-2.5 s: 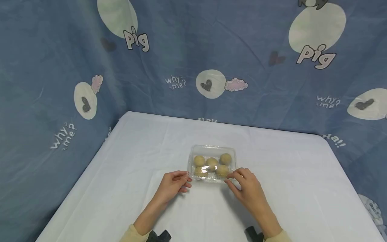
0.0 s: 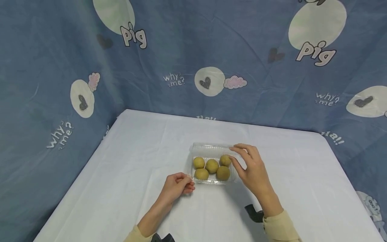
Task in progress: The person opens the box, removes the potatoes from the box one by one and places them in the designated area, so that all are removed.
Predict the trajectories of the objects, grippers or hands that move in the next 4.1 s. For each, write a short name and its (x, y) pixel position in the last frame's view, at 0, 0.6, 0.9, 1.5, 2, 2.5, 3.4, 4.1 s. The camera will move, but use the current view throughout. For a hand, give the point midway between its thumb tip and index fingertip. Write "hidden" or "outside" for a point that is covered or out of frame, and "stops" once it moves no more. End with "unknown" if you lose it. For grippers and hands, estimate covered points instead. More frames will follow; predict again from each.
left hand: (186, 178) (186, 172) (186, 172) (185, 168) stops
right hand: (224, 154) (228, 163) (229, 168) (227, 167) (218, 166) (216, 168) (214, 173) (211, 173)

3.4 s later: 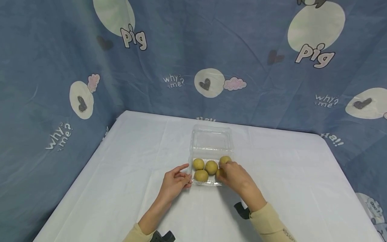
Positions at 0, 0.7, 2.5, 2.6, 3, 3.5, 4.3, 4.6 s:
small yellow potato: (220, 175) (220, 175) (221, 173) (221, 173) (223, 172) (224, 170) (232, 167) (235, 167)
right hand: (214, 174) (210, 174) (212, 172) (212, 172) (215, 170) (219, 168) (226, 164) (228, 164)

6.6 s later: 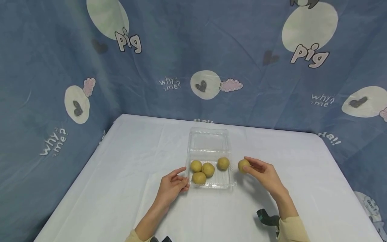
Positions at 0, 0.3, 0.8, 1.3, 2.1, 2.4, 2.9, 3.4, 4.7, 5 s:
small yellow potato: (244, 166) (246, 165) (249, 164) (250, 164) (253, 167) stops
right hand: (238, 162) (241, 161) (243, 160) (244, 160) (246, 162) (247, 162) (248, 162) (246, 162) (249, 163) (253, 164)

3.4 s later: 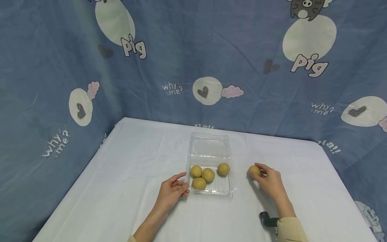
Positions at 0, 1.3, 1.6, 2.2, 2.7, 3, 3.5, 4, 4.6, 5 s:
right hand: (247, 167) (250, 169) (253, 170) (257, 175) (246, 178) (241, 177) (231, 174) (226, 172) (220, 171) (217, 170)

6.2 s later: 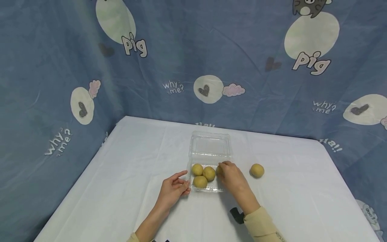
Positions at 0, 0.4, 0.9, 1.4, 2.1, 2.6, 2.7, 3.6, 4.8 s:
small yellow potato: (221, 171) (219, 172) (219, 172) (219, 173) (221, 172) (222, 171) (222, 170) (227, 171) (235, 173)
right hand: (214, 169) (212, 171) (211, 171) (211, 172) (211, 170) (213, 170) (213, 169) (218, 170) (225, 172)

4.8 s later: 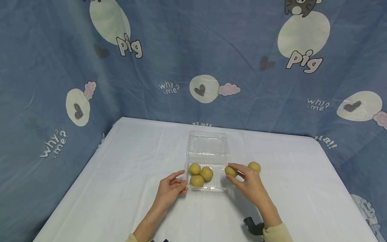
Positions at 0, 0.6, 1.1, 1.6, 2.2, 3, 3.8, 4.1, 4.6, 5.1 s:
small yellow potato: (231, 171) (236, 173) (238, 174) (244, 177) (248, 179) (253, 182) (262, 181) (265, 180) (269, 178) (268, 177)
right hand: (221, 171) (226, 172) (229, 174) (235, 177) (239, 179) (245, 180) (253, 178) (256, 177) (260, 175) (259, 174)

